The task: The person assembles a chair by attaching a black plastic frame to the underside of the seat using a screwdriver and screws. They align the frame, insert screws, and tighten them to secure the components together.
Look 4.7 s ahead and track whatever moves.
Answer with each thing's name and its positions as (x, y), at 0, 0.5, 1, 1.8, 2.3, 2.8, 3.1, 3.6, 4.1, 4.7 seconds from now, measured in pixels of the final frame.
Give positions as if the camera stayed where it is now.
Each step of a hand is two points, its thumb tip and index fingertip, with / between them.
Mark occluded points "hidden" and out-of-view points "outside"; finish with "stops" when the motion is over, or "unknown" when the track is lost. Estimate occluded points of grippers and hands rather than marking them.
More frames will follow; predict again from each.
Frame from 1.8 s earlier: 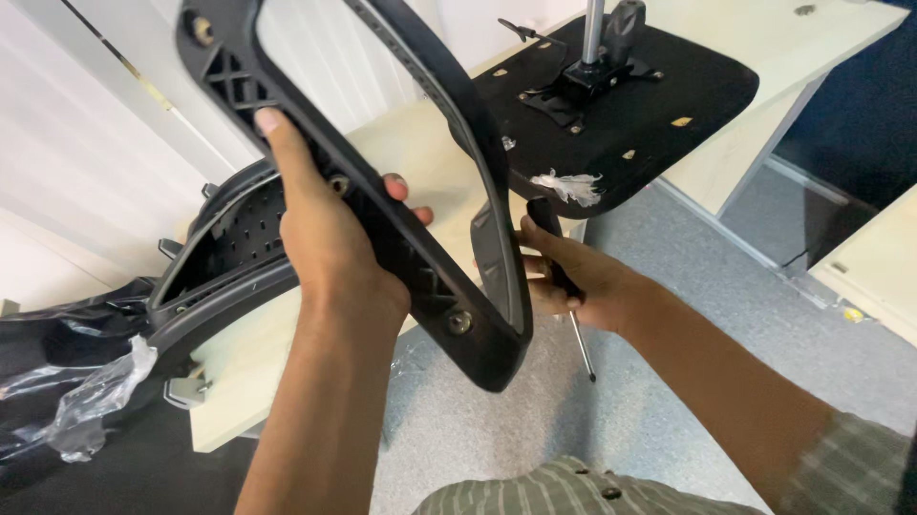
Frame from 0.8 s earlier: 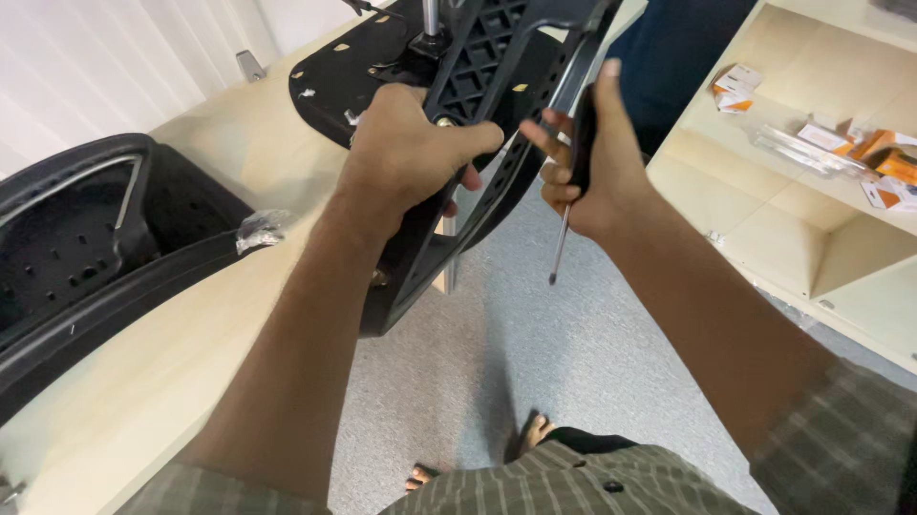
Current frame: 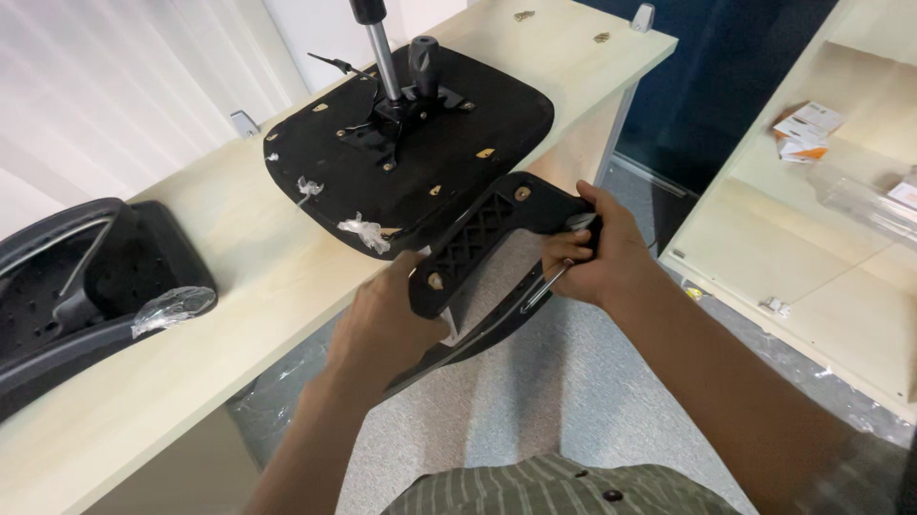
black plastic armrest frame: (451, 269) (479, 256) (471, 233) (455, 197) (450, 199) (446, 198) (445, 200) (443, 203) (450, 194) (459, 187)
black-handled screwdriver: (570, 262) (594, 236) (581, 217) (543, 185) (541, 189) (544, 187) (544, 187) (555, 191) (574, 176) (575, 167)
left hand: (436, 333)/(418, 268) (418, 352)/(377, 323) (415, 314)/(366, 286) (405, 248)/(375, 226) (407, 256)/(360, 261) (404, 257)/(356, 268) (403, 263)/(363, 269) (400, 268)/(360, 272) (411, 255)/(354, 263) (422, 249)/(366, 257)
right hand: (581, 183)/(584, 212) (602, 175)/(609, 200) (584, 166)/(590, 185) (545, 147)/(538, 162) (529, 143)/(518, 171) (519, 144)/(521, 173) (518, 140)/(521, 169) (526, 143)/(525, 177) (525, 149)/(541, 173) (522, 152)/(548, 160)

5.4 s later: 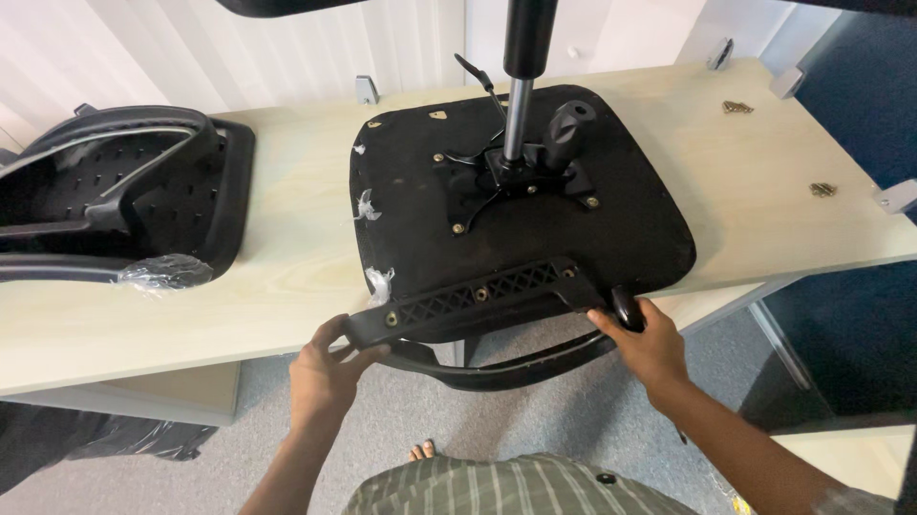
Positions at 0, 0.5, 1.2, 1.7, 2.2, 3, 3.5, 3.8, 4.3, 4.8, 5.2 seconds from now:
black-handled screwdriver: (638, 336) (651, 335) (656, 347) (637, 320) (632, 320) (638, 317) (639, 325) (637, 321) (635, 314) stops
left hand: (387, 349)/(343, 318) (401, 356)/(371, 291) (411, 354)/(361, 295) (409, 359)/(354, 300) (418, 353)/(363, 292) (421, 347)/(369, 286) (407, 345)/(348, 296) (409, 344)/(358, 295) (409, 341)/(354, 296) (406, 341)/(351, 297) (390, 352)/(346, 315)
right hand: (590, 316)/(615, 330) (623, 263)/(624, 303) (618, 278)/(635, 312) (581, 307)/(605, 329) (587, 311)/(611, 328) (597, 316)/(617, 325) (595, 328)/(616, 340) (595, 320)/(615, 331) (593, 314)/(613, 324) (593, 314)/(614, 325) (598, 317)/(620, 331)

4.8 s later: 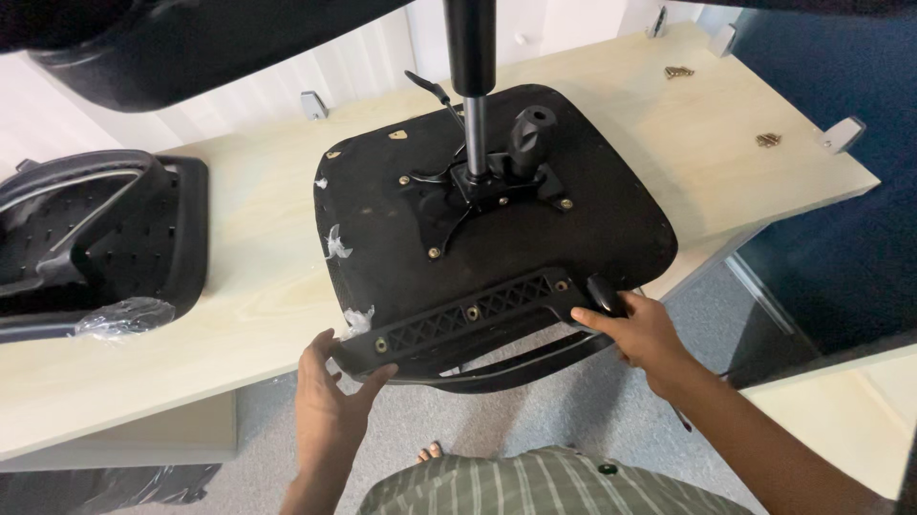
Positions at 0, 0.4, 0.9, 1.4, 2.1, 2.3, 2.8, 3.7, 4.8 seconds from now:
black-handled screwdriver: (615, 309) (618, 308) (620, 303) (617, 303) (613, 302) (615, 302) (603, 283) (482, 251) (472, 275)
left hand: (392, 372)/(329, 334) (377, 385)/(327, 354) (380, 384)/(329, 358) (378, 381)/(329, 352) (403, 371)/(336, 321) (444, 355)/(405, 293) (466, 338)/(448, 303) stops
right hand: (575, 315)/(598, 322) (581, 318)/(604, 327) (584, 310)/(606, 319) (580, 311)/(599, 320) (579, 309)/(600, 320) (583, 306)/(601, 317) (577, 302)/(598, 306) (457, 234)/(466, 241) (437, 287)/(472, 287)

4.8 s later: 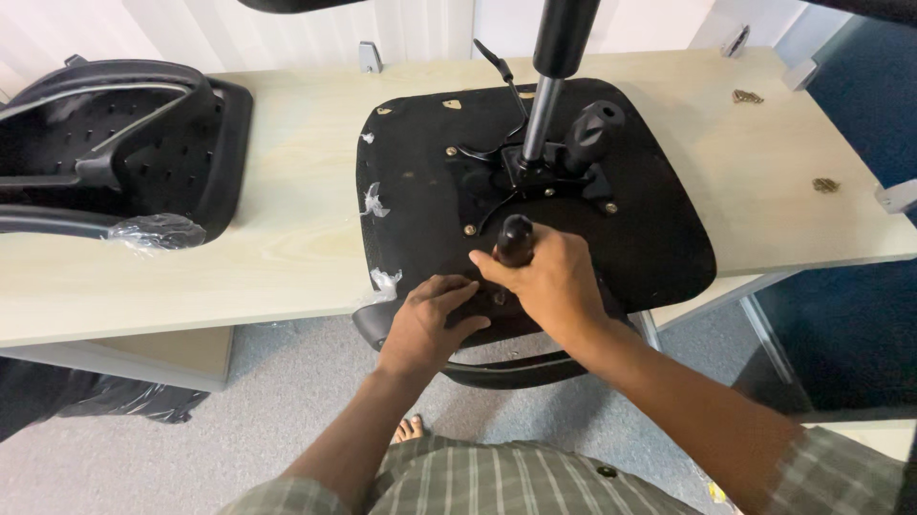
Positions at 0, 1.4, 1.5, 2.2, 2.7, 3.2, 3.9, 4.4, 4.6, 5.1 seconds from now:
black-handled screwdriver: (512, 255) (625, 232) (617, 232) (476, 210) (394, 260) (392, 276) (595, 196) (598, 278) (597, 274) (595, 265)
left hand: (485, 323)/(475, 284) (480, 315)/(472, 279) (482, 314)/(474, 279) (472, 353)/(486, 293) (478, 349)/(483, 325) (480, 352)/(483, 349) (493, 339)/(502, 286) (519, 321)/(520, 283) (517, 309)/(522, 284) (538, 308)/(528, 264)
right hand: (474, 260)/(508, 267) (586, 225)/(610, 244) (580, 225)/(608, 240) (441, 196)/(468, 219) (354, 280)/(393, 269) (351, 292)/(393, 285) (556, 204)/(587, 208) (578, 305)/(583, 261) (580, 305)/(584, 264) (582, 303)/(589, 257)

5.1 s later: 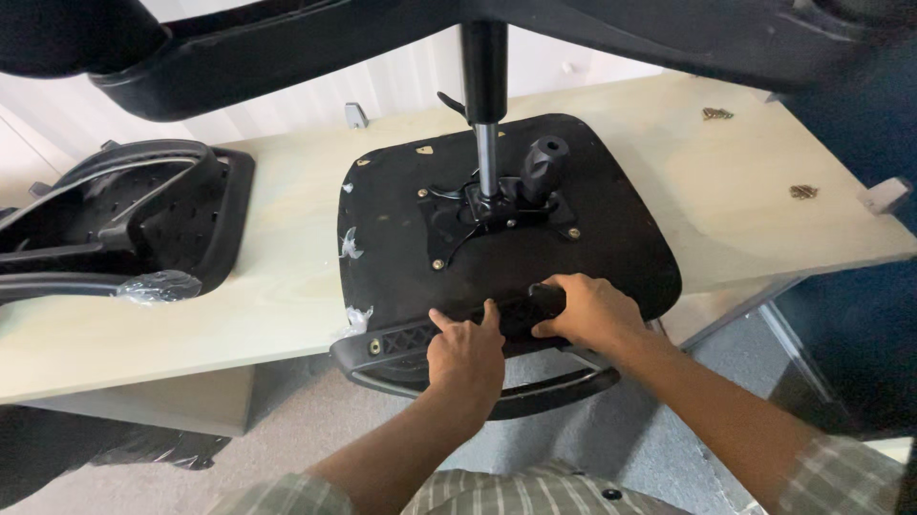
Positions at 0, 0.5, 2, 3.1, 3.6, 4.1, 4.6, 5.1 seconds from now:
black plastic armrest frame: (466, 332) (457, 340) (458, 333) (456, 332) (455, 333) (444, 339) (447, 336) (453, 332)
black-handled screwdriver: (549, 298) (548, 298) (567, 345) (568, 351) (569, 350) (577, 349) (581, 350) (604, 342)
left hand: (494, 341)/(485, 299) (510, 336)/(503, 328) (512, 343)/(504, 327) (510, 345)/(497, 326) (512, 343)/(501, 327) (503, 348)/(498, 336) (511, 338)/(500, 333) (566, 334)/(503, 340)
right hand: (536, 334)/(544, 290) (533, 330)/(543, 299) (544, 357)/(558, 321) (543, 367)/(555, 319) (546, 367)/(555, 318) (552, 368)/(566, 332) (557, 367)/(569, 329) (576, 357)/(590, 323)

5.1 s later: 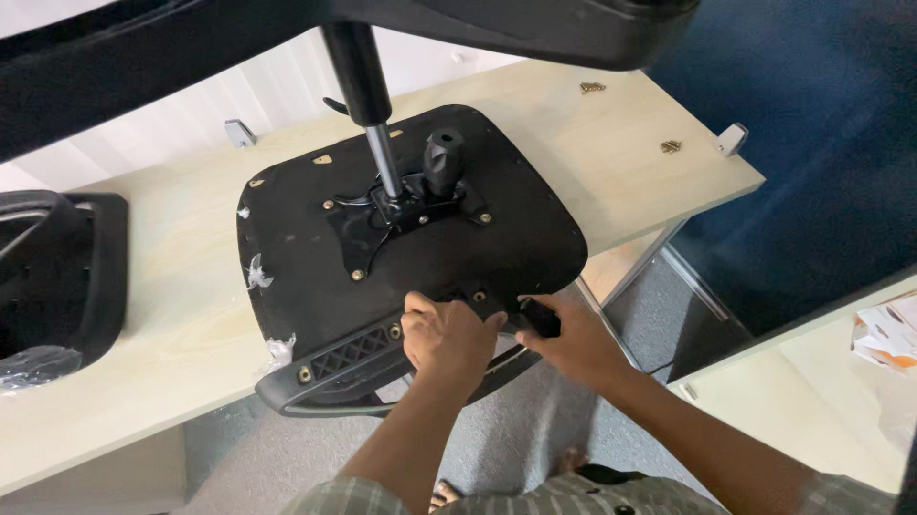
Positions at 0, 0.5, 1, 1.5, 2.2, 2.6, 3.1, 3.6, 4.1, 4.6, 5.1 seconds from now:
black plastic armrest frame: (396, 342) (384, 344) (385, 356) (406, 346) (418, 335) (418, 335) (418, 335) (418, 335) hidden hidden hidden
black-handled screwdriver: (542, 318) (627, 280) (682, 207) (654, 216) (669, 220) (699, 193) (692, 128) (663, 79) (629, 81) (608, 95) (611, 97)
left hand: (505, 318)/(447, 338) (494, 310)/(430, 320) (501, 314)/(450, 342) (509, 297)/(436, 311) (553, 256)/(503, 252) (630, 220)/(595, 214) (633, 164)/(608, 149) (616, 126)/(604, 134) (595, 101)/(590, 98) (581, 105)/(584, 107) (598, 111)/(591, 102)
right hand: (519, 338)/(526, 302) (600, 277)/(611, 300) (659, 203)/(667, 232) (637, 207)/(640, 243) (653, 210)/(648, 247) (678, 179)/(670, 215) (675, 143)/(687, 139) (657, 93)/(661, 95) (624, 95)/(633, 94) (607, 108)/(613, 104) (609, 106)/(615, 105)

